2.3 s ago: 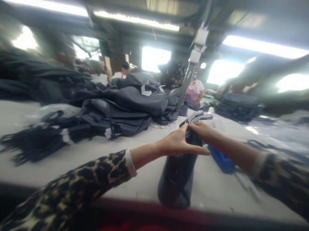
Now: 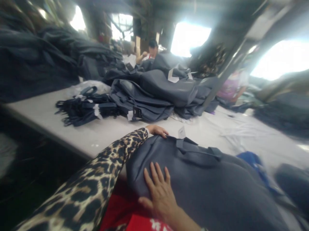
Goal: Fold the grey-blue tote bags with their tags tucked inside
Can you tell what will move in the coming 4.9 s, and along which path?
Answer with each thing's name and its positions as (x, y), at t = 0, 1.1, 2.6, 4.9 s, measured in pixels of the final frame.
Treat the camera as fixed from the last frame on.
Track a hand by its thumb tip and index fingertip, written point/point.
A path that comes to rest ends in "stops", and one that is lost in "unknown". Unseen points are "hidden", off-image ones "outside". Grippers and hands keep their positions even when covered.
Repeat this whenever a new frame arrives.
grey-blue tote bag with tags: (200, 187) (191, 152) (177, 139) (190, 153)
left hand: (170, 137)/(170, 137) (176, 136)/(180, 137) (176, 131)/(176, 129) (175, 155)/(173, 152)

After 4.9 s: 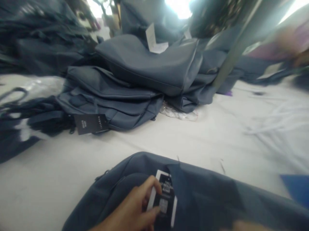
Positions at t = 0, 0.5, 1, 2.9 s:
grey-blue tote bag with tags: (193, 199) (205, 225) outside outside
left hand: (161, 211)/(159, 196) (147, 218)/(158, 189) (148, 209)/(161, 189) outside

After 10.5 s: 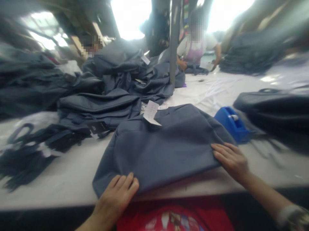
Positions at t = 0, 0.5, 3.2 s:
left hand: (125, 189)/(137, 183) (135, 184)/(142, 169) unknown
right hand: (219, 156)/(215, 158) (215, 157)/(209, 155) unknown

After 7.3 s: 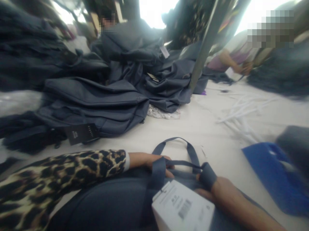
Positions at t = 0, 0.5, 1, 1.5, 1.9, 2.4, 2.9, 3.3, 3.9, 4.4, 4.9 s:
grey-blue tote bag with tags: (159, 204) (155, 204) (151, 210) (153, 215) (163, 209) (164, 199) (165, 198) (174, 214) (172, 206) (178, 207) (177, 214)
left hand: (173, 180)/(169, 178) (162, 167)/(164, 170) (136, 189)/(137, 171) (133, 168)/(130, 164) (151, 207)/(157, 176) (155, 177)/(158, 153) (163, 200)/(169, 172) (162, 196)/(169, 172) (163, 188)/(168, 167) (136, 181)/(142, 161) (124, 188)/(131, 169)
right hand: (198, 189)/(197, 181) (194, 181)/(197, 172) (192, 179)/(198, 173) (191, 173)/(206, 182) (190, 171)/(204, 177) (187, 156)/(198, 158) (190, 153)/(198, 150) (203, 191)/(202, 166) (210, 229)/(204, 189) outside/(202, 206) outside/(200, 204)

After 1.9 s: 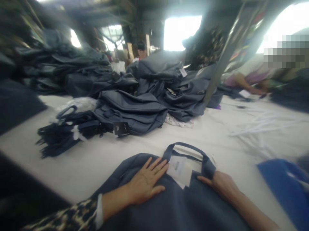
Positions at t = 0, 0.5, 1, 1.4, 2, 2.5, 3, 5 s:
grey-blue tote bag with tags: (174, 198) (174, 192) (176, 190) (183, 203) (182, 195) (187, 197) (186, 200) hidden
left hand: (165, 189)/(171, 167) (169, 170)/(173, 152) (175, 189)/(181, 168) (174, 186)/(181, 168) (175, 181)/(180, 165) (155, 169)/(160, 155) (148, 169)/(152, 158) unknown
right hand: (199, 174)/(213, 182) (198, 160)/(208, 165) (200, 157)/(208, 156) (210, 189)/(210, 169) (213, 217)/(211, 186) outside/(208, 201) (211, 230)/(207, 200) outside/(306, 160)

